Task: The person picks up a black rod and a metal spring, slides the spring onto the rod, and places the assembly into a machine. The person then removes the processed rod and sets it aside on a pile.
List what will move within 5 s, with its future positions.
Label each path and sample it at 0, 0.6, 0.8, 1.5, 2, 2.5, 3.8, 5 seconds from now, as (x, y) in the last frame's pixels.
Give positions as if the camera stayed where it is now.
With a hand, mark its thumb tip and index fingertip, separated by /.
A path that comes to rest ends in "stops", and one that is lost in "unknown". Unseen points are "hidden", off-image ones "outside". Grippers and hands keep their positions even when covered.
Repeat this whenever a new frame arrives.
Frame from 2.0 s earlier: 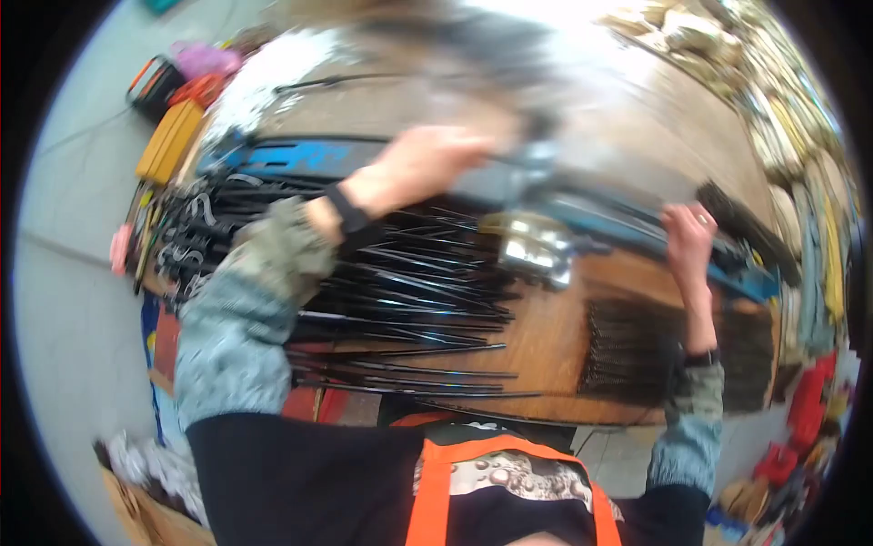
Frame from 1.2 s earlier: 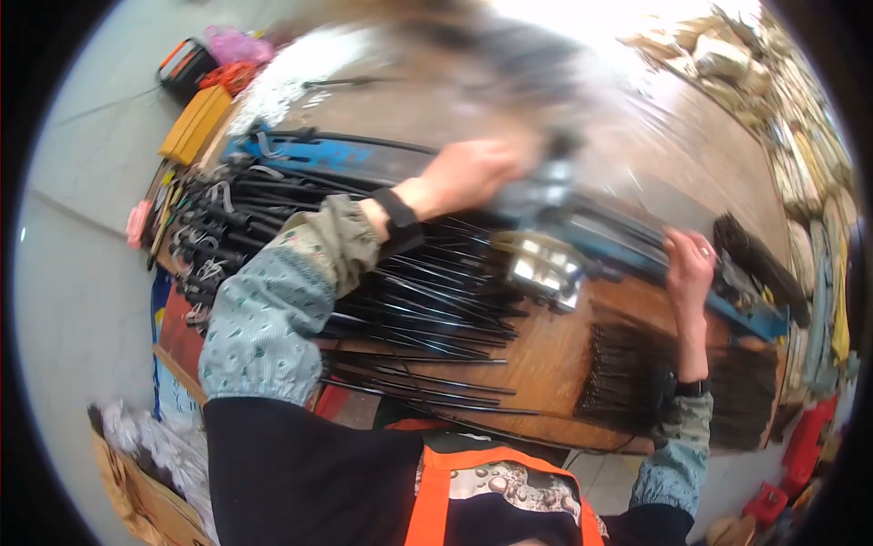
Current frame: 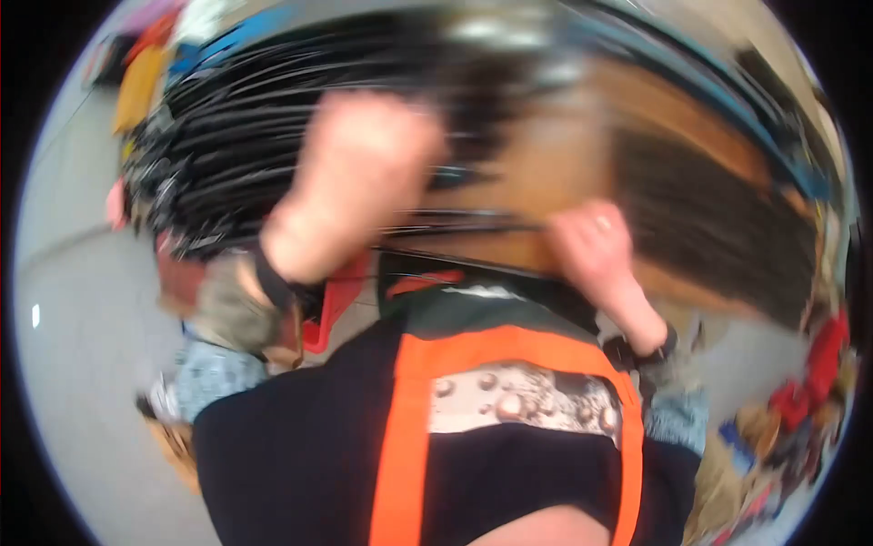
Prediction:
black rod with handle: (396, 218) (328, 174) outside (179, 30) (245, 59) (296, 64) outside outside
long metal spring: (587, 229) (679, 182) (663, 23) hidden outside (581, 33) outside (647, 25)
left hand: (417, 144)/(423, 141) (420, 173)/(459, 142) outside (184, 33)/(184, 12) (268, 59)/(275, 29) (312, 68)/(328, 41) outside outside
right hand: (559, 236)/(559, 225) (675, 183)/(687, 165) (693, 118)/(699, 101) outside (620, 5)/outside (564, 25)/(576, 29) outside (708, 49)/(712, 55)

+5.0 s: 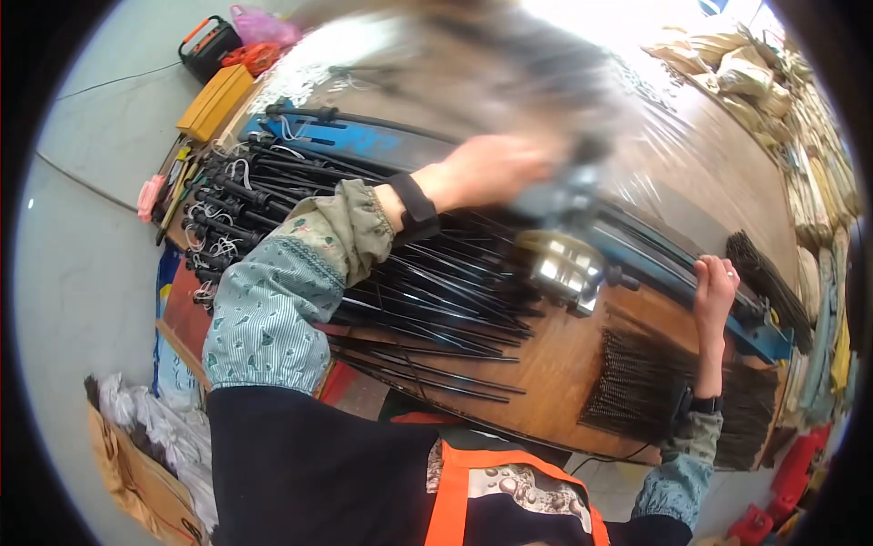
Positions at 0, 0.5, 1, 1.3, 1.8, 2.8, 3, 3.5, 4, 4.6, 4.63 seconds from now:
black rod with handle: (416, 132) (422, 136) (424, 139) (430, 143) (420, 93) hidden hidden hidden hidden hidden hidden
black rod with handle: hidden hidden hidden hidden hidden (411, 242) (423, 214) (511, 316) (652, 281) (671, 282) (671, 283)
long metal spring: hidden hidden hidden hidden hidden hidden hidden (644, 386) (712, 366) (727, 366) (728, 372)
left hand: (541, 178)/(538, 169) (544, 178)/(538, 173) (523, 167)/(516, 164) (523, 168)/(515, 164) (496, 127)/(503, 122) (479, 273)/(502, 263) (490, 263)/(516, 255) (565, 353)/(587, 342) (650, 295)/(678, 295) (675, 299)/(703, 302) (674, 303)/(702, 305)
right hand: (699, 260)/(702, 263) (690, 257)/(693, 258) (648, 307)/(657, 287) (618, 289)/(620, 270) (620, 329)/(638, 332) (610, 338)/(610, 331) (619, 342)/(619, 334) (607, 375)/(617, 357) (701, 352)/(726, 337) (743, 352)/(750, 353) (744, 353)/(751, 354)

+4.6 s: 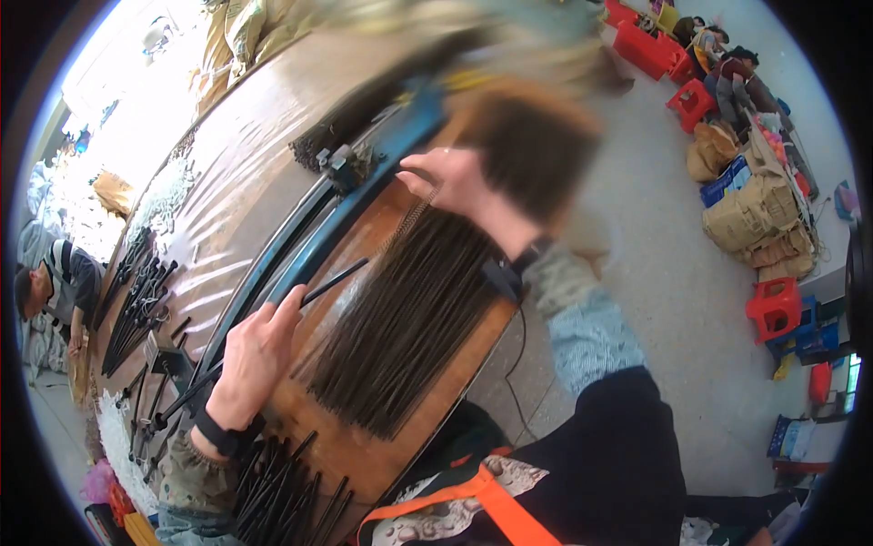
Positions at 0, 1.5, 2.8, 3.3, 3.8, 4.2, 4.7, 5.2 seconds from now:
black rod with handle: (245, 343) (205, 435) (220, 490) (150, 475) (157, 521) (151, 502) (166, 467) (165, 467)
long metal spring: (420, 205) (310, 347) (292, 406) (223, 319) (122, 372) (148, 355) (248, 299) (247, 296)
left hand: (278, 325)/(287, 285) (230, 418)/(230, 389) (245, 487)/(239, 463) (158, 477)/(143, 463) (158, 519)/(148, 511) (157, 496)/(146, 486) (188, 406)/(183, 408) (186, 404)/(183, 405)
right hand: (402, 176)/(408, 163) (291, 349)/(289, 346) (293, 414)/(278, 401) (258, 332)/(251, 321) (168, 394)/(172, 386) (197, 347)/(198, 343) (256, 268)/(263, 260) (259, 266)/(265, 259)

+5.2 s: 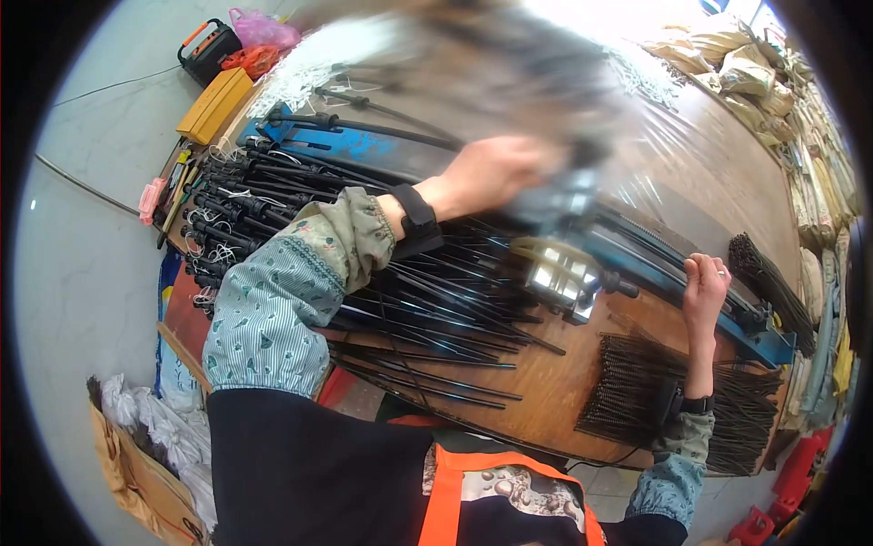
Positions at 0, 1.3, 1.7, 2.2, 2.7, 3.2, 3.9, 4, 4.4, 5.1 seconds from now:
black rod with handle: (416, 138) (475, 134) hidden hidden hidden hidden hidden hidden hidden hidden
black rod with handle: hidden hidden (440, 295) (454, 288) (504, 322) (645, 271) (605, 223) (599, 233) (561, 253) (415, 92)
long metal spring: hidden hidden hidden hidden (619, 388) (693, 359) (684, 332) (682, 329) (645, 329) (649, 153)
left hand: (541, 180)/(532, 172) (515, 151)/(516, 146) (473, 304)/(480, 294) (489, 316)/(523, 301) (535, 352)/(556, 342) (648, 282)/(680, 285) (613, 253)/(636, 250) (608, 256)/(633, 252) (580, 264)/(612, 260) (440, 101)/(443, 80)
right hand: (688, 258)/(691, 262) (628, 327)/(651, 333) (609, 330)/(618, 331) (585, 349)/(589, 339) (592, 373)/(598, 351) (685, 348)/(711, 329) (678, 348)/(689, 333) (677, 343)/(687, 330) (645, 327)/(663, 309) (593, 183)/(593, 172)

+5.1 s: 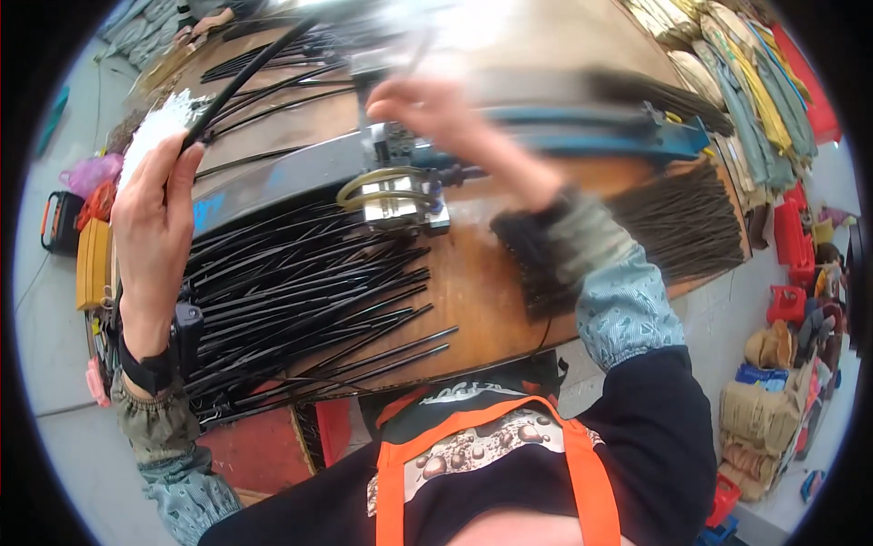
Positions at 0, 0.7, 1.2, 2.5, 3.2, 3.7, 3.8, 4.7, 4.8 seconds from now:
black rod with handle: (175, 157) (175, 206) (227, 177) (280, 168) hidden hidden hidden hidden hidden
black rod with handle: hidden hidden hidden hidden hidden (282, 295) (296, 295) (384, 275) (408, 273)
long metal spring: (416, 48) (358, 86) (495, 122) hidden hidden hidden hidden hidden hidden
left hand: (194, 149)/(189, 132) (195, 197)/(191, 182) (347, 136)/(336, 134) (333, 141)/(323, 143) (315, 262)/(307, 259) (355, 268)/(373, 243) (380, 274)/(404, 245) (455, 279)/(476, 252) (471, 280)/(490, 254)
right hand: (380, 108)/(377, 99) (425, 106)/(427, 104) (542, 110)/(546, 108) (476, 188)/(473, 171) (497, 232)/(511, 223) (525, 207)/(529, 206) (525, 222)/(527, 218) (521, 272)/(522, 253) (522, 273)/(522, 250)

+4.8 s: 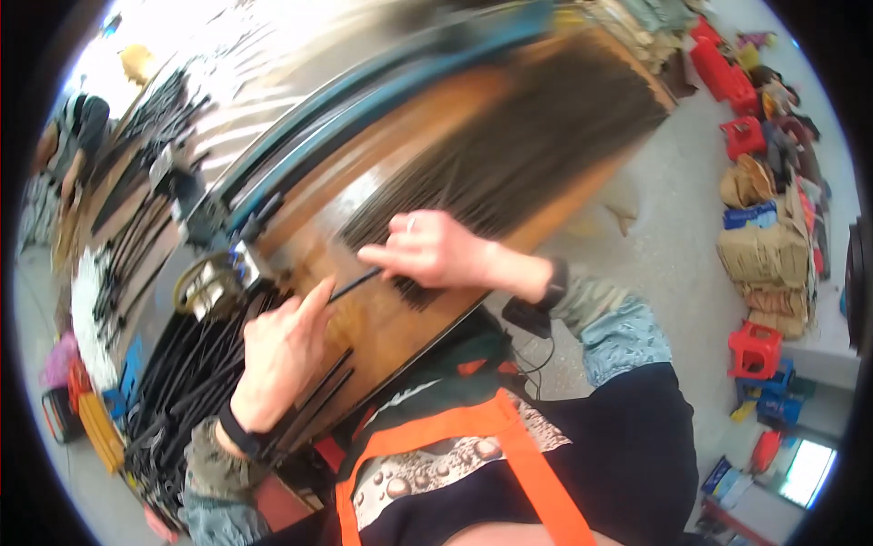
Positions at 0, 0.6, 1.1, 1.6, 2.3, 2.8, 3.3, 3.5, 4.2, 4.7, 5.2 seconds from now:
black rod with handle: (266, 334) (251, 193) (224, 195) (184, 273) (120, 294) (97, 380) (113, 361) (130, 337) (130, 322) (144, 302) (151, 298)
long metal spring: (430, 232) (456, 132) (398, 121) (345, 194) (273, 127) (118, 189) (175, 170) (276, 129) (301, 119) hidden hidden
left hand: (331, 305)/(334, 272) (295, 178)/(312, 142) (265, 187)/(276, 157) (222, 259)/(233, 220) (135, 282)/(125, 257) (101, 372)/(89, 357) (123, 345)/(114, 330) (161, 281)/(156, 265) (180, 235)/(179, 239) stops
right hand: (388, 265)/(370, 246) (434, 128)/(432, 86) (409, 136)/(403, 101) (338, 192)/(334, 190) (326, 144)/(322, 126) (173, 221)/(163, 213) (236, 153)/(232, 154) (329, 88)/(324, 88) (340, 82)/(342, 77) (323, 118)/(300, 108) (300, 207)/(290, 195)

